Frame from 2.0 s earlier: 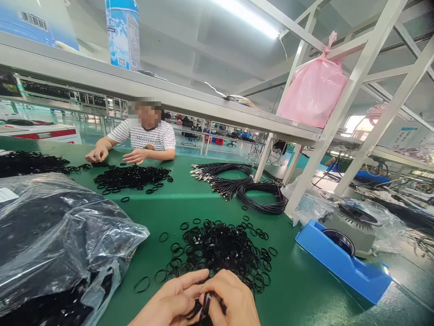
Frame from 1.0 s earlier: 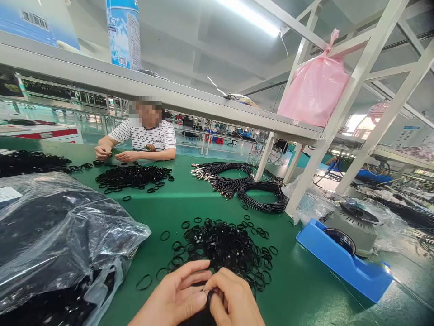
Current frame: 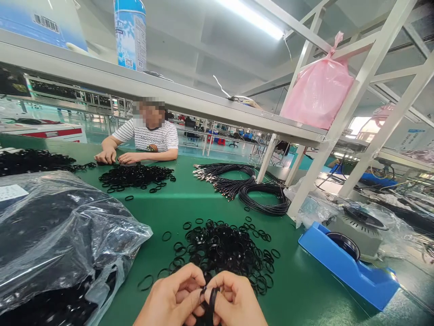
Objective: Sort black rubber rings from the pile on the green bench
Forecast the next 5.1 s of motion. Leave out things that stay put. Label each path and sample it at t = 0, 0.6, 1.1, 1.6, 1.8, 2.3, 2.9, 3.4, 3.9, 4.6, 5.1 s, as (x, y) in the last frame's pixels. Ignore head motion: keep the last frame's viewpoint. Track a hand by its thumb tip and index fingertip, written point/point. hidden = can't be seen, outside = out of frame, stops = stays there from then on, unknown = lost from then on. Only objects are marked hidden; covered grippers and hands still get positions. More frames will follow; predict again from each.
small bunch of black rubber rings: (212, 301) (216, 303) (232, 273) hidden hidden hidden hidden hidden hidden hidden hidden
left hand: (210, 289)/(204, 294) (208, 292)/(204, 296) (202, 284)/(196, 296) (199, 285)/(198, 293) (199, 278)/(194, 289) (178, 269)/(192, 273) (195, 277)/(206, 277) (198, 285)/(199, 297) (182, 267)/(196, 264) (170, 264)/(184, 264) (181, 271)/(193, 275)
right hand: (201, 288)/(206, 296) (207, 298)/(209, 293) (225, 272)/(223, 276) (222, 292)/(210, 282) (223, 284)/(216, 286) (229, 282)/(211, 279) (202, 297)/(199, 298) (212, 294)/(206, 294) (196, 316)/(183, 317) (214, 280)/(206, 296) outside

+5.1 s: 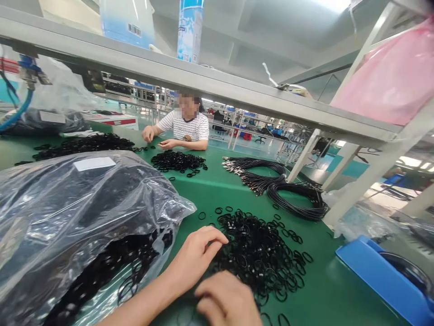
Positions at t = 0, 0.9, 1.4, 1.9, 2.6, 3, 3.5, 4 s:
small bunch of black rubber rings: hidden (234, 262) (236, 273) (230, 264) (227, 263) (231, 266) (234, 271) (232, 269)
left hand: (220, 242)/(229, 248) (243, 256)/(242, 253) (250, 265)/(248, 264) (243, 257)/(241, 259) (244, 256)/(239, 256) (246, 258)/(242, 265) (247, 264)/(238, 272) (247, 264)/(236, 271)
right hand: (202, 294)/(192, 306) (247, 263)/(247, 260) (247, 264)/(246, 262) (260, 255)/(252, 256) (245, 263)/(243, 270) (252, 262)/(245, 267) (250, 263)/(243, 264) (252, 262)/(250, 269)

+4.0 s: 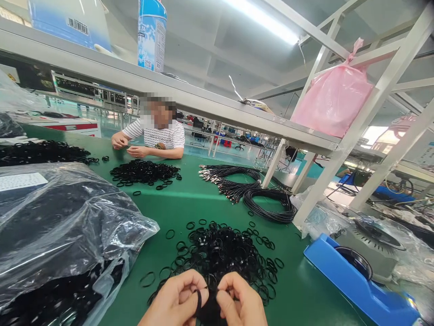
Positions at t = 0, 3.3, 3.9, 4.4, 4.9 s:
black rubber ring: hidden hidden hidden (210, 292) (195, 295)

